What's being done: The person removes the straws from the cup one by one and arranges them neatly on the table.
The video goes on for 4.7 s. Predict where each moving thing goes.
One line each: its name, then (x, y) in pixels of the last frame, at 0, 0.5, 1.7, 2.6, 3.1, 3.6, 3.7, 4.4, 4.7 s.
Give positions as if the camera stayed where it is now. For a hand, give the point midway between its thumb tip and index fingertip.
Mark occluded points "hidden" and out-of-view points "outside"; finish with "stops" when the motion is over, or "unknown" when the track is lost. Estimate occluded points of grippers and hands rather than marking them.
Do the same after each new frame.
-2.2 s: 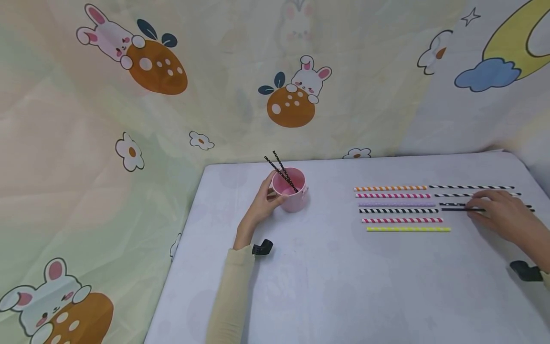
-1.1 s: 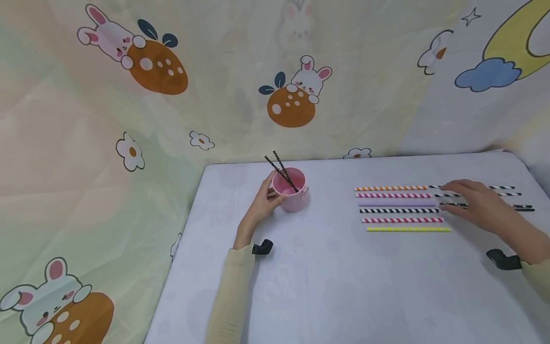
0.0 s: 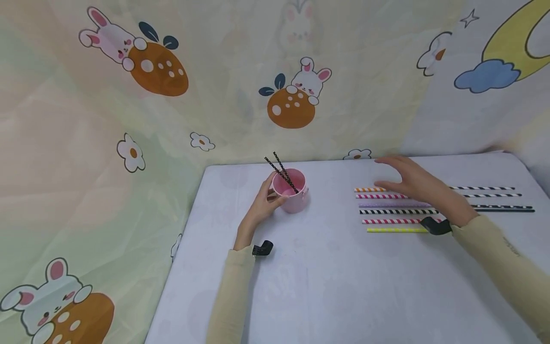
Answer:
black patterned paper straw: (285, 173) (285, 173) (285, 173) (285, 171) (285, 164) (287, 158) (289, 157) (303, 147) (322, 155)
right hand: (380, 175) (349, 168) (286, 166) (282, 169) (282, 160) (285, 150) (286, 147) (302, 137) (322, 146)

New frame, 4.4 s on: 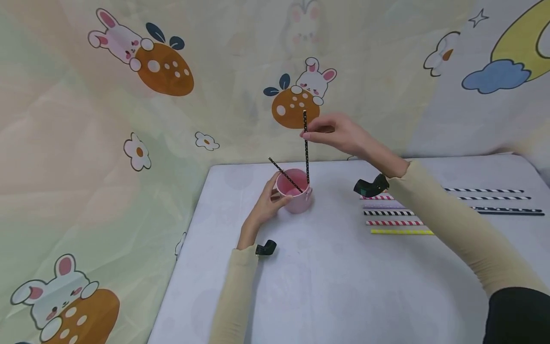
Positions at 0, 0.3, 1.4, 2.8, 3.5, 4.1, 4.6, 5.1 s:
black patterned paper straw: (307, 147) (326, 156) (420, 187) (502, 221) stops
right hand: (306, 138) (327, 146) (423, 183) (491, 226) (494, 230) (492, 228) (479, 214) (436, 196)

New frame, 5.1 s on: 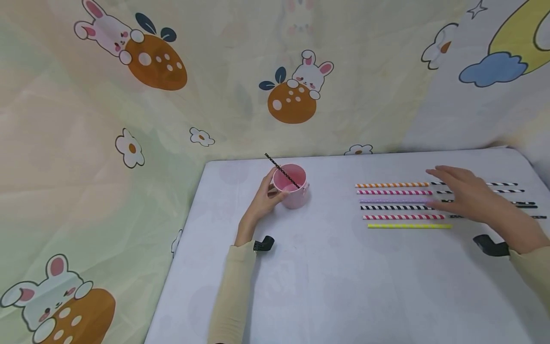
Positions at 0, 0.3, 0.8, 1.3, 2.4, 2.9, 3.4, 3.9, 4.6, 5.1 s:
black patterned paper straw: (282, 171) (282, 171) (282, 171) (282, 171) (282, 171) (282, 167) (284, 153) (305, 141) (364, 152) (406, 172)
right hand: (432, 190) (407, 184) (354, 173) (309, 163) (287, 177) (285, 173) (286, 157) (307, 148) (364, 160) (408, 180)

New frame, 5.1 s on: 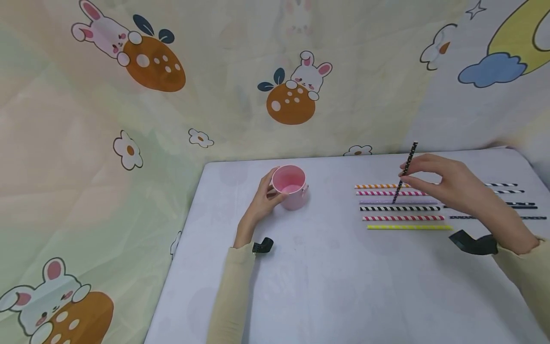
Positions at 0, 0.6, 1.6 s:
black patterned paper straw: (405, 173) (452, 188) (495, 219)
right hand: (407, 182) (457, 196) (504, 226)

